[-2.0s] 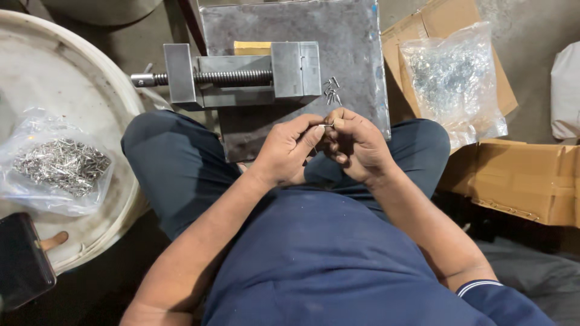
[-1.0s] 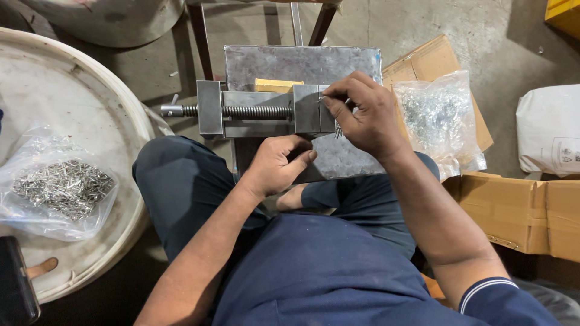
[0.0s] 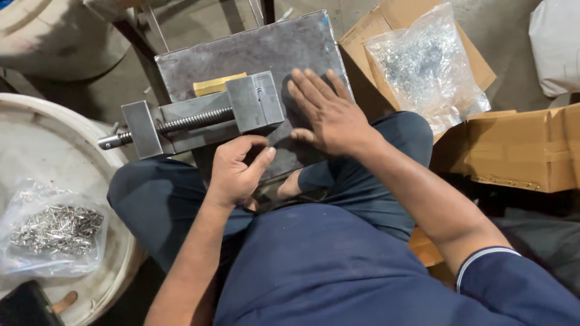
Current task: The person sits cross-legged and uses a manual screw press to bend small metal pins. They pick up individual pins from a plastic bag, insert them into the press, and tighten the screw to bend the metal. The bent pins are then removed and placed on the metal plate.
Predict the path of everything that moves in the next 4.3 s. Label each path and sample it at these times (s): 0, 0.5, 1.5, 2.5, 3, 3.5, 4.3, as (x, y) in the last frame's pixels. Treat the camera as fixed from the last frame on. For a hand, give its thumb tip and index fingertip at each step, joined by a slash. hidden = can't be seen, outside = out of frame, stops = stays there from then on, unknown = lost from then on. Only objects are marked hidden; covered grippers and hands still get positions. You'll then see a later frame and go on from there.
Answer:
small metal pin: hidden (310, 96) (290, 144) (259, 93) stops
small metal pin: hidden hidden hidden hidden (306, 100) (301, 102) (298, 126)
left hand: (272, 152)/(267, 144) (286, 155)/(278, 146) (284, 154)/(282, 153) (276, 150)/(277, 142) (275, 150)/(274, 142) (276, 151)/(275, 145) (287, 157)/(282, 142)
right hand: (293, 134)/(292, 84) (317, 96)/(316, 91) (295, 143)/(295, 143) (258, 90)/(258, 84) (322, 101)/(321, 93) (310, 107)/(303, 89) (296, 131)/(300, 124)

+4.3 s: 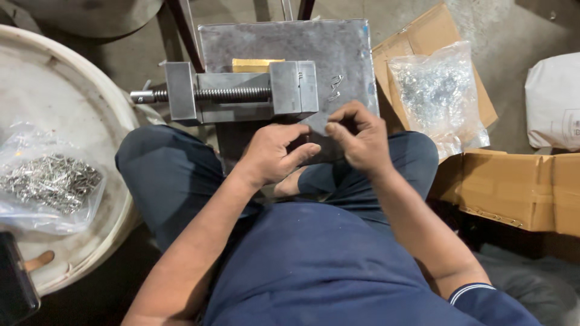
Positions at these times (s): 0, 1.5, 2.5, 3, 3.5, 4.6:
small metal pin: (327, 122) (303, 83) stops
small metal pin: hidden hidden (341, 110) (326, 100) (326, 109) (307, 81)
left hand: (316, 148)/(312, 133) (306, 137)/(307, 128) stops
right hand: (326, 126)/(331, 121) (339, 75)/(335, 67) (352, 113)/(350, 106) (326, 103)/(328, 99) (328, 108)/(329, 108) (315, 81)/(316, 75)

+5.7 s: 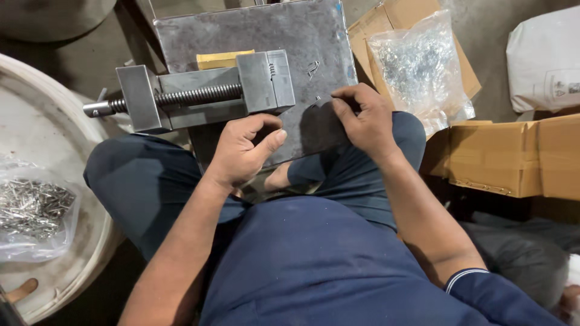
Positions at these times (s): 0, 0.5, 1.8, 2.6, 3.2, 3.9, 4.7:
small metal pin: (318, 99) (317, 108) (292, 66) (275, 74) (275, 74) hidden hidden
small metal pin: hidden hidden (289, 126) (282, 121) (286, 127) (275, 71) (273, 61)
left hand: (283, 137)/(280, 130) (285, 137)/(283, 130) (287, 134)/(290, 129) (282, 127)/(286, 131) (285, 134)/(288, 139) (284, 134)/(287, 134) (284, 135)/(288, 134)
right hand: (334, 99)/(336, 91) (317, 103)/(323, 96) (298, 69)/(302, 65) (291, 64)/(288, 58) (291, 127)/(291, 118) (284, 71)/(285, 65) (281, 63)/(282, 56)

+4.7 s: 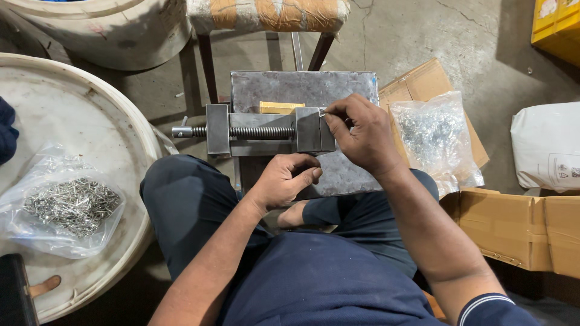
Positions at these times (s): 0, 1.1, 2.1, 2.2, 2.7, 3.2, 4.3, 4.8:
small metal pin: hidden hidden (345, 145) (345, 147) (327, 164) (324, 127) (317, 120) (317, 120)
small metal pin: hidden hidden hidden hidden hidden hidden (344, 148) (335, 158)
left hand: (318, 173)/(320, 173) (319, 177)/(317, 171) (328, 184)/(324, 175) (329, 183)/(325, 173) (328, 171)/(321, 174) stops
right hand: (328, 116)/(330, 112) (328, 170)/(340, 129) (350, 146)/(354, 144) (350, 147)/(355, 145) (334, 163)/(336, 163) (334, 129)/(335, 125) (350, 149)/(352, 142) (341, 146)/(343, 142)

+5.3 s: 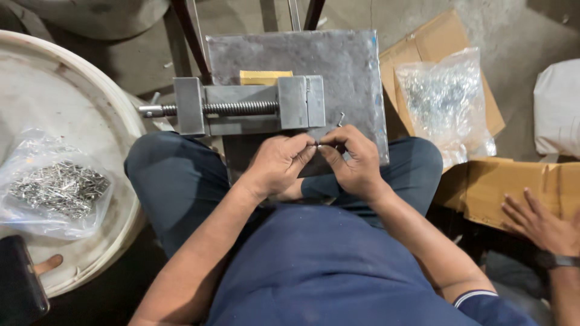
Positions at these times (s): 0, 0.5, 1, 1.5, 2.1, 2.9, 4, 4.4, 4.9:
small metal pin: (318, 145) (315, 95) (310, 92) (309, 89) (309, 89) (309, 89) hidden hidden hidden
small metal pin: hidden hidden hidden (340, 114) (340, 117) (324, 139) (306, 91) stops
left hand: (315, 150)/(312, 149) (314, 151)/(314, 140) (314, 151)/(313, 141) (311, 147)/(310, 136) (313, 151)/(311, 140) (317, 152)/(315, 146) (313, 151)/(311, 139) stops
right hand: (320, 147)/(326, 140) (325, 99)/(328, 94) (318, 93)/(318, 85) (353, 108)/(356, 100) (347, 112)/(349, 108) (329, 135)/(332, 133) (350, 100)/(350, 92) (348, 123)/(346, 115) (343, 124)/(340, 116)

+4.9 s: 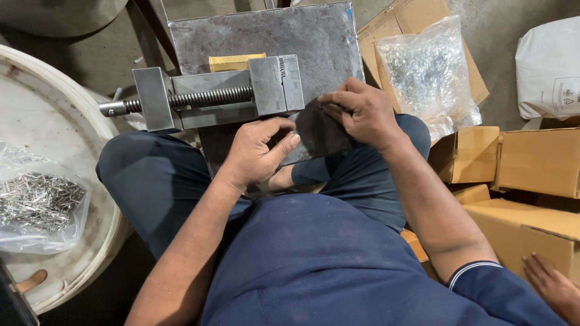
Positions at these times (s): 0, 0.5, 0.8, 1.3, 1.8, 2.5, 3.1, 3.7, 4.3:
small metal pin: (320, 101) (320, 108) (295, 122) (302, 131) (287, 79) (285, 82) stops
small metal pin: hidden hidden hidden hidden hidden hidden hidden (323, 112) (297, 139)
right hand: (326, 108)/(322, 99) (324, 108)/(327, 102) (301, 123)/(301, 119) (306, 127)/(309, 123) (295, 75)/(298, 70) (293, 78)/(290, 67) (312, 78)/(306, 68) (327, 114)/(328, 108) (305, 135)/(304, 137)

